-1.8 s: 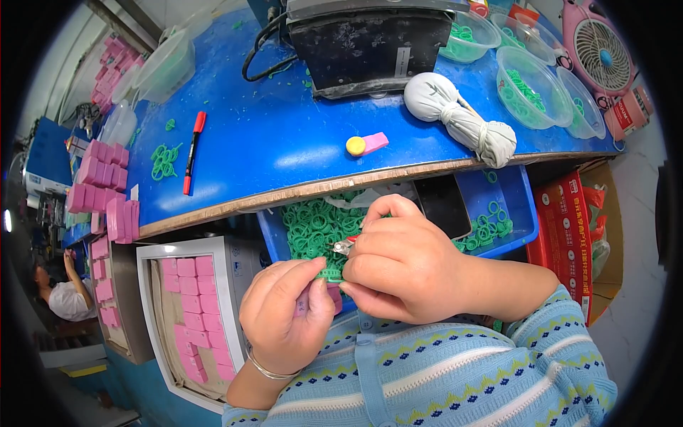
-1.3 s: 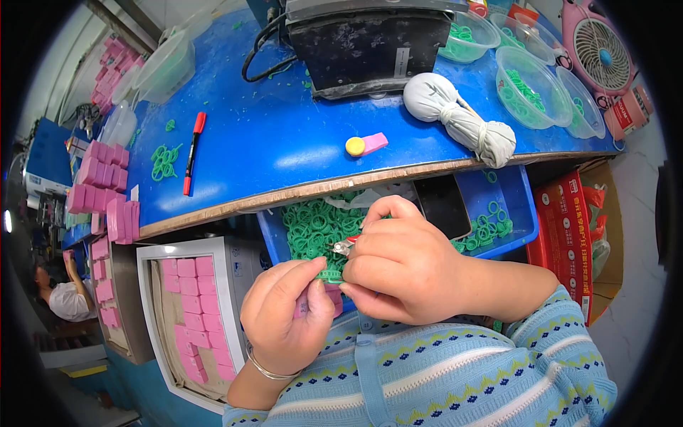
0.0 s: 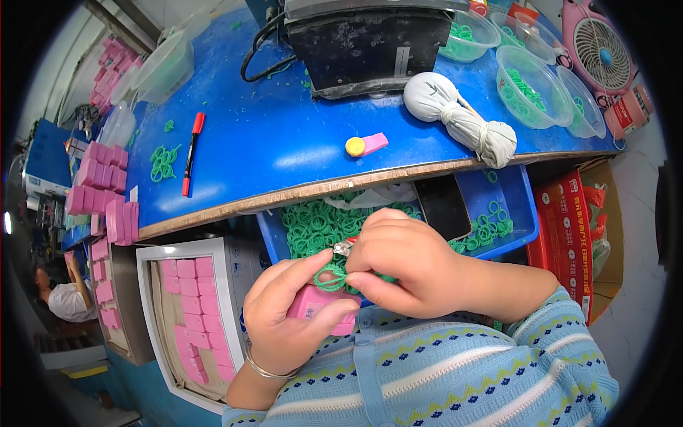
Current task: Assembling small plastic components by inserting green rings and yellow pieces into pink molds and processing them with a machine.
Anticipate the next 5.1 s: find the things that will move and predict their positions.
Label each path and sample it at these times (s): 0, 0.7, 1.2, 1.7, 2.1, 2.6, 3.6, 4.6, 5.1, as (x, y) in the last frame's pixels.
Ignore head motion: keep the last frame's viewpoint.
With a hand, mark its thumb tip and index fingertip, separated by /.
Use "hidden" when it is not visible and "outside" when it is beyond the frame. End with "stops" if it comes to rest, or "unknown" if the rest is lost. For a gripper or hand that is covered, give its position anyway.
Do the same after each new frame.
red-handled cutters: (347, 247) (345, 246) (342, 249) (375, 247) stops
green plastic ring: (330, 279) (331, 273) (329, 279) (583, 69) (583, 76) (565, 72) hidden hidden hidden
pink rubber mold: (323, 310) (320, 306) (319, 311) (322, 245) hidden hidden (287, 256) (294, 257) (325, 248)
pink insert with yellow plug: (365, 144) (365, 144) (365, 144) (365, 144) (365, 144) (365, 144) (365, 144) (365, 144) (356, 163)
white cloth powder pouch: (457, 117) (457, 117) (457, 117) (457, 117) (457, 117) (457, 117) (457, 117) (446, 107) (461, 112)
left hand: (343, 295)/(324, 260) (311, 281)/(316, 261) (306, 275)/(303, 260) (279, 263)/(314, 235) (344, 258)/(340, 244) (349, 240)/(348, 210) (249, 218)/(278, 227) (293, 239)/(295, 230) (318, 246)/(306, 226)
right hand: (352, 285)/(358, 278) (356, 278)/(356, 268) (361, 285)/(359, 275) (591, 86)/(592, 87) (594, 88)/(594, 91) (576, 78)/(576, 79) (428, 171)/(419, 129) (457, 144)/(446, 100) (380, 167)/(378, 153)

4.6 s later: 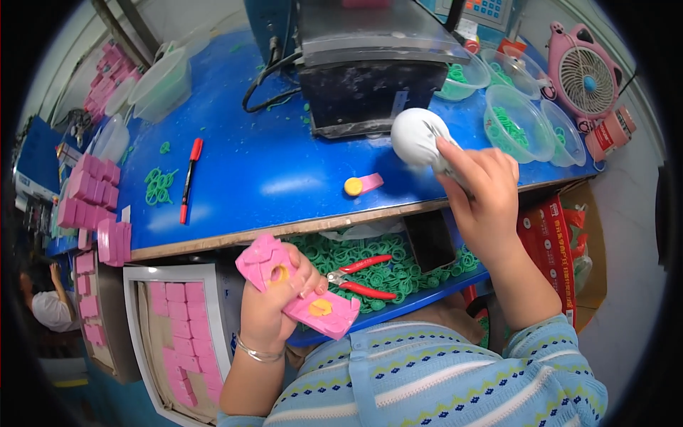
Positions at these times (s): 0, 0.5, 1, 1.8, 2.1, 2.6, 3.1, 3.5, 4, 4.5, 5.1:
pink rubber mold: (297, 288) (323, 280) (336, 279) (360, 314) (353, 296) (355, 309) (361, 312) (351, 286) (338, 304) stops
pink insert with yellow plug: (363, 185) (355, 200) (348, 268) hidden hidden hidden hidden hidden hidden hidden hidden
white cloth powder pouch: (440, 149) (454, 154) stops
left hand: (296, 271)/(297, 263) (316, 277)/(307, 259) (320, 283)/(333, 255) (363, 320)/(359, 301) (354, 290)/(341, 277) (361, 309)/(354, 284) (363, 309)/(356, 282) (339, 289)/(323, 261) (322, 290)/(327, 265) (342, 303)/(333, 271) (337, 294)/(325, 266)
right hand: (448, 183)/(441, 144) (376, 204)/(376, 192) (372, 288)/(369, 273) (335, 260)/(348, 293) (336, 263)/(362, 259) (345, 274)/(361, 277) (348, 256)/(354, 271) (346, 284)/(345, 257) (348, 316)/(353, 293) (348, 297)/(340, 276) (350, 289)/(343, 272)

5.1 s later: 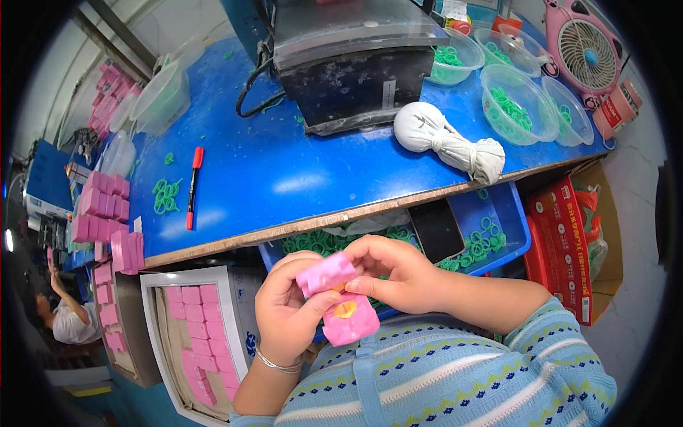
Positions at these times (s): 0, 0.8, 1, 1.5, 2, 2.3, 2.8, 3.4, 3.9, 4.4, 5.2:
pink rubber mold: (337, 298) (332, 267) (328, 271) (337, 285) (348, 281) (341, 275) (340, 276) (271, 224) (271, 204) (244, 221) (314, 255)
clear plastic plate: (354, 23) (354, 23) (354, 23) (354, 23) (354, 23) (354, 23) (354, 23) (354, 23) (350, 28) (356, 213) (323, 244)
pink rubber mold: outside outside outside outside outside outside outside outside outside (353, 158) (248, 171)
left hand: (335, 291)/(323, 264) (334, 291)/(319, 248) (329, 294)/(318, 251) (330, 313)/(320, 254) (355, 313)/(324, 241) (350, 297)/(299, 241) (351, 304)/(285, 252) (291, 253)/(267, 226) (291, 229)/(247, 182) (298, 252)/(208, 183) (345, 294)/(312, 267)
right hand: (349, 285)/(341, 269) (340, 287)/(356, 262) (339, 287)/(352, 254) (346, 305)/(337, 265) (350, 244)/(323, 253) (343, 262)/(319, 250) (346, 271)/(320, 249) (368, 218)/(353, 167) (415, 30)/(375, 62) (424, 255)/(360, 213) (378, 305)/(350, 291)

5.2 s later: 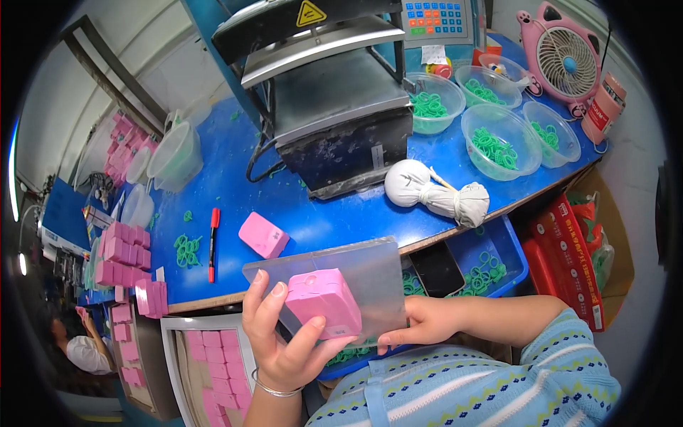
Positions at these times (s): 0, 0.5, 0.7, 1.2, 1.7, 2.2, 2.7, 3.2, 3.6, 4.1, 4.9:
pink rubber mold: (323, 303) (326, 306) (334, 266) (349, 112) (328, 63) hidden hidden hidden hidden hidden hidden
clear plastic plate: (331, 294) (340, 304) (353, 295) (380, 211) (339, 103) (339, 119) (339, 116) (332, 106) stops
pink rubber mold: (264, 235) (264, 235) (264, 235) (264, 235) (266, 239) (262, 239) (263, 239) (269, 260) (202, 362) hidden hidden
left hand: (351, 335)/(319, 315) (354, 334)/(326, 321) (352, 302)/(324, 267) (286, 245)/(253, 223) (285, 246)/(249, 221) (282, 244)/(235, 220) (283, 244)/(234, 219) (297, 267)/(240, 245) (217, 362)/(181, 359) (205, 379)/(187, 374) (275, 348)/(260, 326)
right hand: (382, 343)/(358, 332) (387, 344)/(368, 338) (395, 340)/(362, 310) (480, 223)/(387, 190) (384, 98)/(367, 115) (380, 105)/(362, 136) (382, 104)/(366, 139) (374, 85)/(382, 124) (403, 75)/(408, 107) (414, 75)/(418, 105) (335, 347)/(329, 325)

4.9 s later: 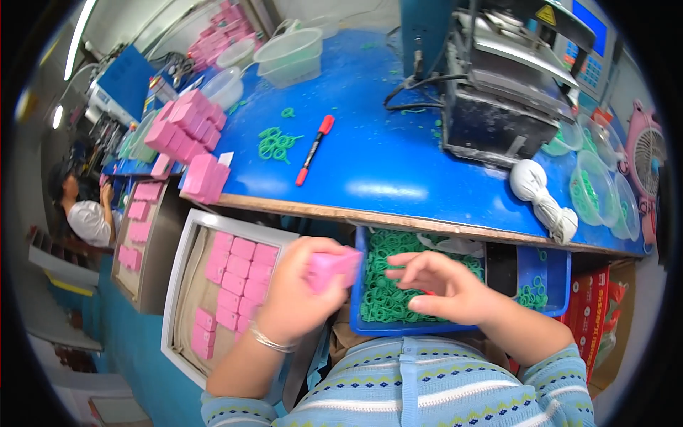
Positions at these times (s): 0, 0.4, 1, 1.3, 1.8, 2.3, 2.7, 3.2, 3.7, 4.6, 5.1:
pink rubber mold: (332, 269) (440, 292) (434, 262) (430, 266) (394, 258) (400, 257) (429, 265) (442, 268) (444, 266) (441, 273) (443, 265)
pink insert with yellow plug: hidden hidden (453, 257) (451, 262) (462, 205) (474, 198) stops
green plastic ring: hidden hidden hidden hidden hidden hidden hidden hidden hidden (437, 278) (435, 263)
left hand: (338, 282)/(336, 252) (452, 338)/(458, 271) (426, 269)/(414, 247) (416, 274)/(403, 251) (374, 263)/(366, 240) (380, 247)/(391, 228) (451, 303)/(421, 217) (461, 328)/(426, 229) (448, 296)/(423, 224) (431, 280)/(425, 239) (445, 297)/(429, 228)
right hand: (413, 301)/(413, 276) (426, 307)/(441, 273) (459, 243)/(449, 268) (462, 243)/(453, 273) (473, 201)/(484, 204) (450, 245)/(460, 213) (457, 251)/(437, 248) (438, 261)/(440, 274) (457, 261)/(432, 269) (466, 271)/(444, 273) (479, 242)/(445, 254)

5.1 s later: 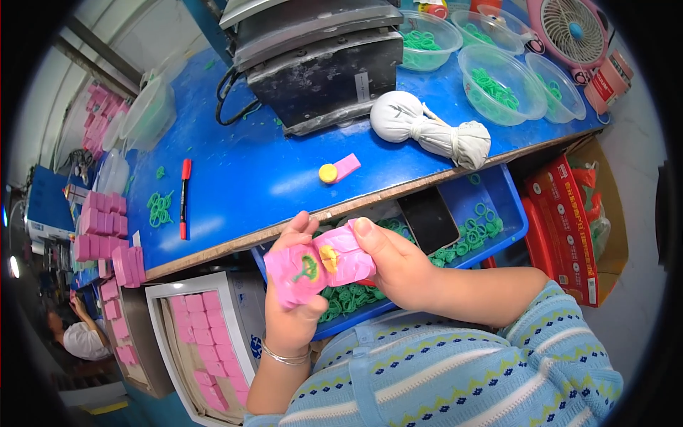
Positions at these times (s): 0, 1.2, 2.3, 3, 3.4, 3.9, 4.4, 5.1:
red-handled cutters: hidden hidden (334, 274) (332, 273) (331, 272) (322, 272) (346, 268) (392, 259)
pink rubber mold: (319, 265) (306, 293) (285, 279) (321, 307) (321, 314) (324, 318) (329, 315) (333, 281)
green plastic ring: (306, 268) (300, 287) (319, 283) (305, 281) (299, 284) (311, 291) (320, 270) hidden
left hand: (318, 307)/(297, 228) (254, 254)/(291, 243) (302, 298)/(266, 246) (314, 285)/(304, 265) (314, 289)/(301, 263) (332, 306)/(305, 272) (306, 294)/(295, 259) (345, 306)/(333, 254)
right hand: (354, 221)/(324, 248) (328, 275)/(320, 265) (322, 299)/(320, 279) (332, 274)/(329, 263) (335, 262)/(338, 255) (330, 279)/(337, 279) (343, 269)/(348, 259) (426, 243)/(426, 194)

